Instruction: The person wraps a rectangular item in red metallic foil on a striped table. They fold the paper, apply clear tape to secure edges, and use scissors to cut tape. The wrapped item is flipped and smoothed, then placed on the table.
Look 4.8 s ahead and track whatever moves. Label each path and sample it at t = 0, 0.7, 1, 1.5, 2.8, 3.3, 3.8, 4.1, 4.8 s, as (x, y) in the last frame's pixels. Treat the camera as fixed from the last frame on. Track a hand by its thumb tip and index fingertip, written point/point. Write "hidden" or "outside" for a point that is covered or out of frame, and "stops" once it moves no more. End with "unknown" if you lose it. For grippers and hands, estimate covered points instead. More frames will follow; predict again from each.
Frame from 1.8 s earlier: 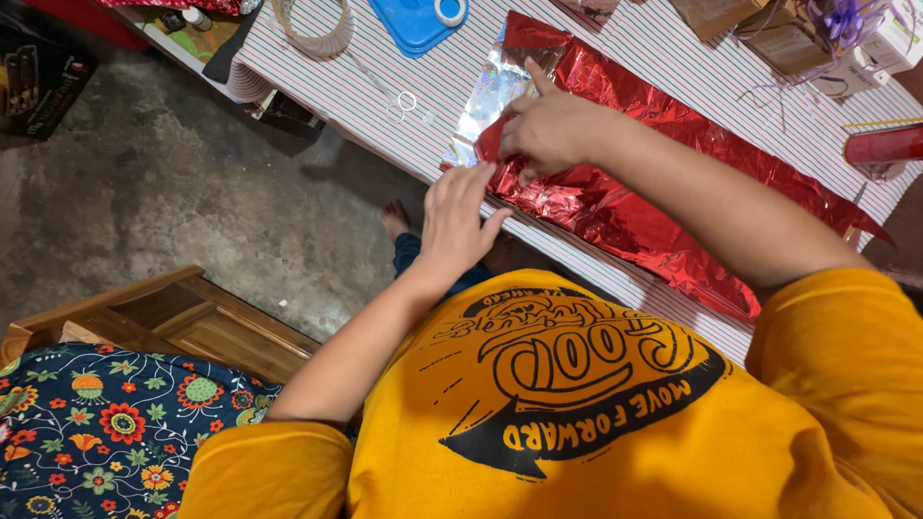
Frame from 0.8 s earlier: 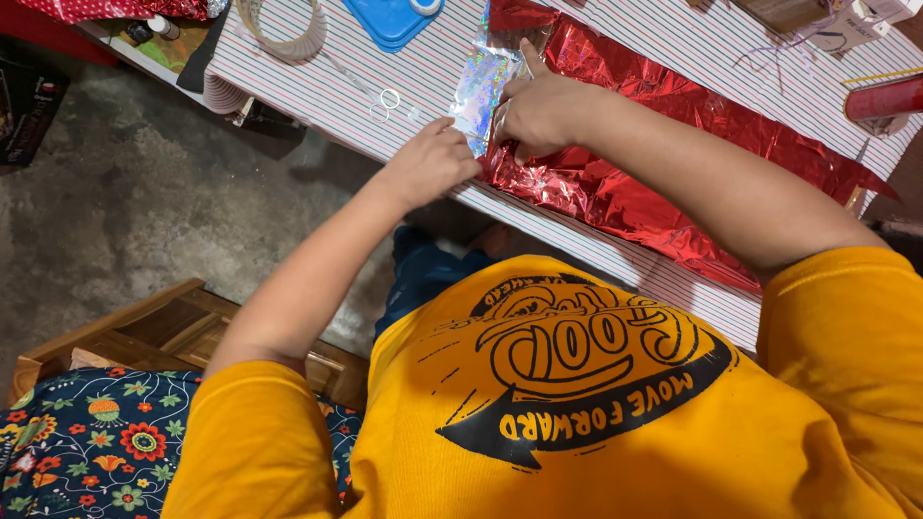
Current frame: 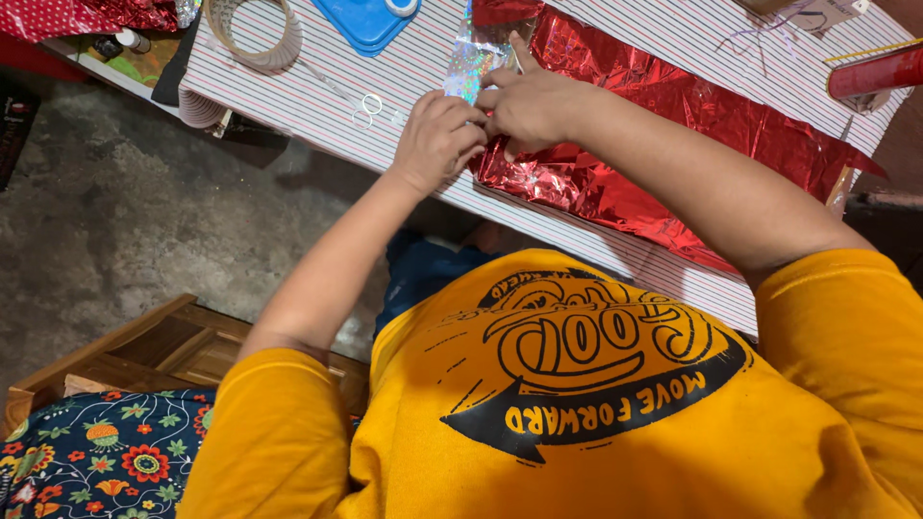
red foil-wrapped rectangular package: (652, 133) (660, 129) (667, 131) (668, 137) (677, 155) (653, 152) (651, 166) (652, 178) (656, 183)
left hand: (481, 149)/(477, 138) (502, 157)/(476, 140) (466, 150)/(442, 142) (469, 156)/(440, 147) (482, 154)/(491, 121) (485, 155)/(501, 124) (491, 164)/(499, 129) (491, 170)/(496, 135) (491, 191)/(480, 83)
right hand: (513, 158)/(494, 141) (508, 165)/(488, 146) (511, 168)/(487, 153) (510, 168)/(490, 153) (524, 46)/(536, 25) (521, 59)/(516, 53) (523, 81)/(506, 69) (510, 99)/(500, 94) (501, 127)/(496, 118)

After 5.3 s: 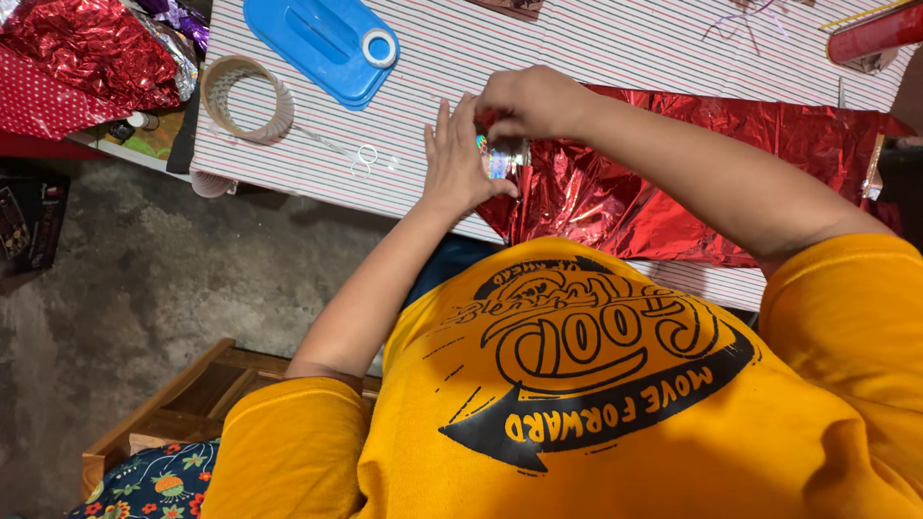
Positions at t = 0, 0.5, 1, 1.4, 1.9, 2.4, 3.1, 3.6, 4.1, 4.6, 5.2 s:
red foil-wrapped rectangular package: (685, 179) (688, 182) (690, 193) (690, 193) (641, 135) (613, 141) (608, 111) (605, 107) (605, 101) stops
left hand: (515, 197)/(470, 96) (518, 194)/(476, 105) (436, 165)/(417, 123) (447, 59)/(449, 49) (525, 17)/(516, 18) (538, 41)/outside (539, 54)/outside (530, 50)/(557, 48) (520, 38)/(547, 55) (507, 40)/(531, 33) (545, 13)/(561, 25)
right hand: (497, 133)/(483, 112) (513, 111)/(504, 91) (544, 61)/(540, 49) (556, 144)/(567, 124) (559, 202)/(611, 212) (537, 176)/(553, 186) (534, 179)/(564, 191) (533, 166)/(551, 155) (509, 179)/(539, 152) (522, 166)/(537, 158) (548, 171)/(556, 172)

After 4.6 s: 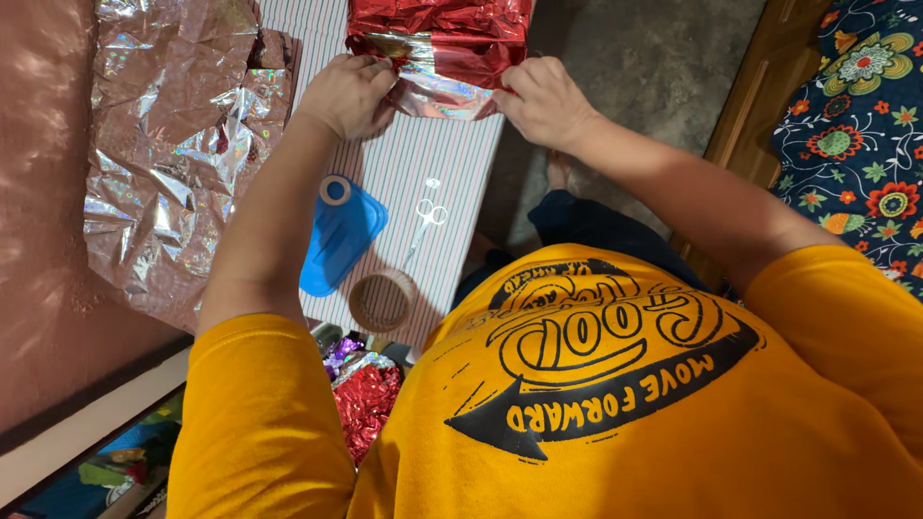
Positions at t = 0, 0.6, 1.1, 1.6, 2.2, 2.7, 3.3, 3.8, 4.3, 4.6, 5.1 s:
red foil-wrapped rectangular package: (438, 23) (441, 20) (443, 18) (444, 20) (451, 21) (462, 19) (460, 21) (457, 20) (463, 2) outside outside
small piece of clear tape: (433, 183) (433, 183) (433, 183) (433, 183) (433, 183) (433, 183) (433, 183) (433, 183) (433, 183) (433, 183) (430, 129)
left hand: (387, 106)/(383, 80) (366, 65)/(376, 49) (369, 53)/(369, 41) (368, 48)/(364, 42) (367, 30)/(361, 20) (365, 35)/(373, 30) (375, 43)/(418, 33) (380, 43)/(420, 40) (382, 56)/(369, 48) (380, 59)/(365, 56) (388, 41)/(429, 35)
right hand: (505, 111)/(499, 93) (516, 80)/(519, 72) (523, 59)/(528, 53) (526, 53)/(532, 52) (529, 47)/(535, 38) (534, 33)/(537, 34) (534, 36)/(536, 35) (519, 16)/outside (375, 78)/(372, 45) (372, 80)/(369, 63) (417, 139)/(422, 133)

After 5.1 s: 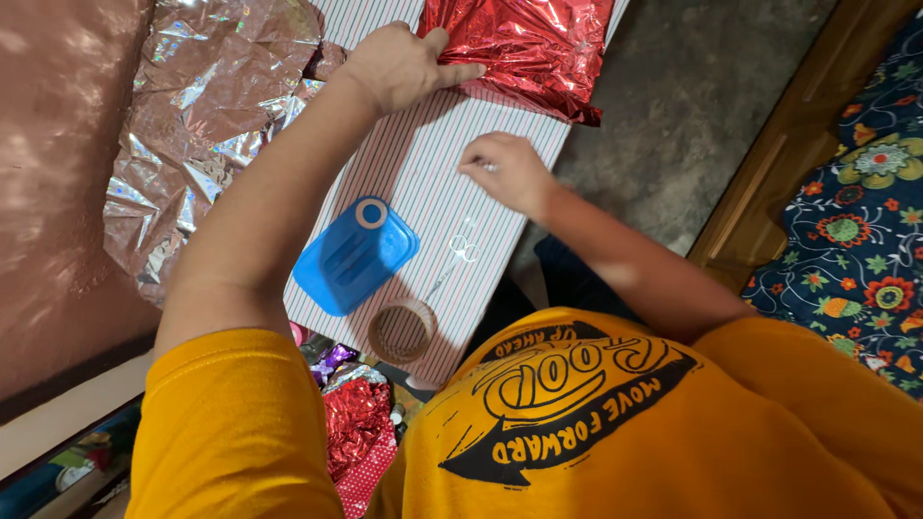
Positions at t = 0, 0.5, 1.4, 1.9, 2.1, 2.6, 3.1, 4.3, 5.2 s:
red foil-wrapped rectangular package: (522, 40) (509, 30) (501, 47) (512, 48) (511, 49) (512, 49) (497, 45) (526, 37) (582, 21)
small piece of clear tape: (482, 166) (533, 118) (511, 87) (510, 86) (515, 82) (516, 76) hidden hidden hidden
left hand: (442, 74)/(481, 72) (437, 71)/(476, 67) (438, 66)/(475, 65) (440, 66)/(474, 64) (440, 67)/(475, 64) (437, 66)/(474, 64) (436, 69)/(471, 68) (423, 57)/(451, 8) (541, 190)/(530, 161)
right hand: (460, 169)/(465, 164) (529, 108)/(541, 101) (518, 95)/(526, 69) (521, 83)/(520, 63) (524, 82)/(522, 63) (518, 70)/(521, 59) (532, 41)/(540, 29) (586, 132)/(603, 91) (625, 142)/(649, 117)

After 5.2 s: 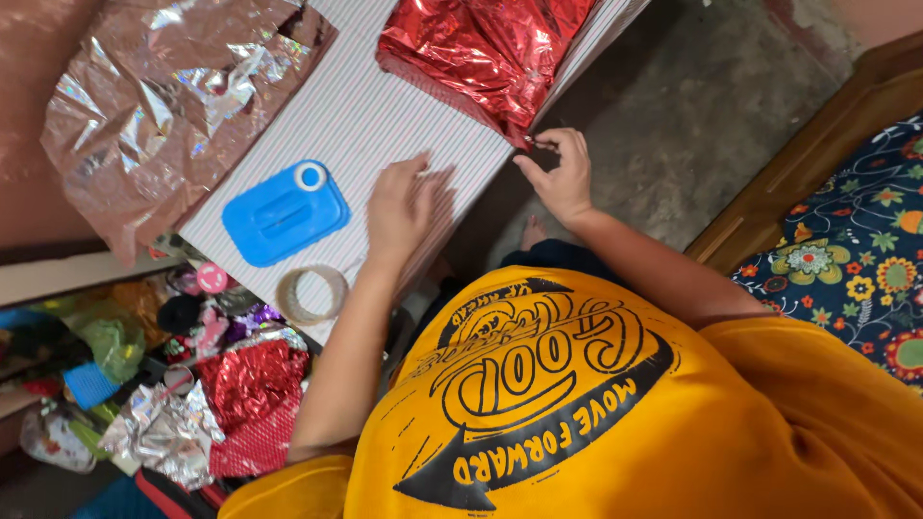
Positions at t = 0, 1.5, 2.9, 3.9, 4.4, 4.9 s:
red foil-wrapped rectangular package: (490, 36) (510, 116) (507, 122) (493, 100) stops
left hand: (427, 185)/(417, 154) (526, 172)/(517, 172) (500, 173)/(485, 176) (490, 175)/(488, 169) (494, 167)/(486, 165) (460, 152)/(450, 164)
right hand: (518, 160)/(540, 141) (538, 176)/(536, 167) (519, 185)/(529, 164) (508, 171)/(512, 163) (504, 179)/(502, 160) (495, 186)/(489, 158)

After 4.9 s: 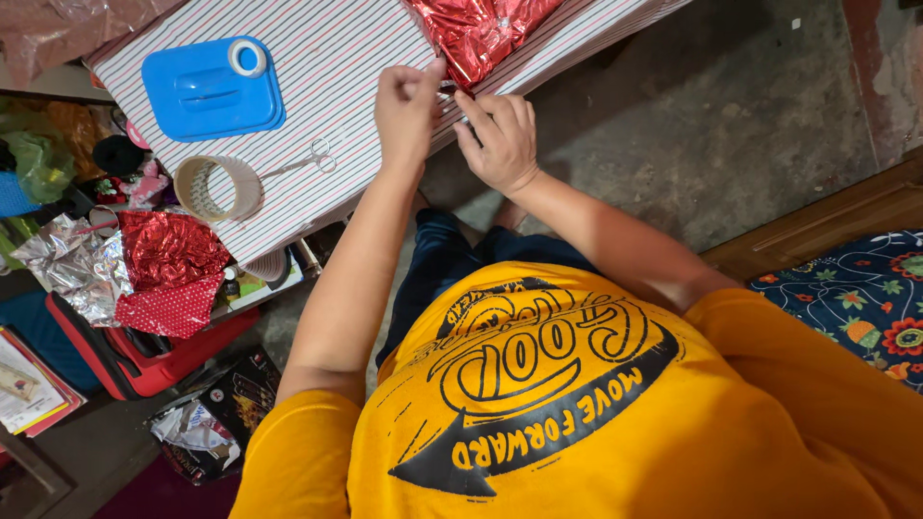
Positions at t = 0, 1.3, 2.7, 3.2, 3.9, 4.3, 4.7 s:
red foil-wrapped rectangular package: (483, 20) (491, 35) (497, 35) (488, 12) outside (465, 5) outside
left hand: (434, 71)/(421, 81) (439, 90)/(448, 79) (443, 79)/(443, 70) (443, 57)/(445, 49) (408, 41)/(408, 13) (420, 26)/(419, 15) (410, 35)/(410, 21)
right hand: (458, 128)/(459, 92) (461, 94)/(460, 88) (459, 88)/(464, 80) (455, 72)/(466, 73) (443, 57)/(451, 62) (441, 62)/(448, 56) (419, 57)/(437, 50)

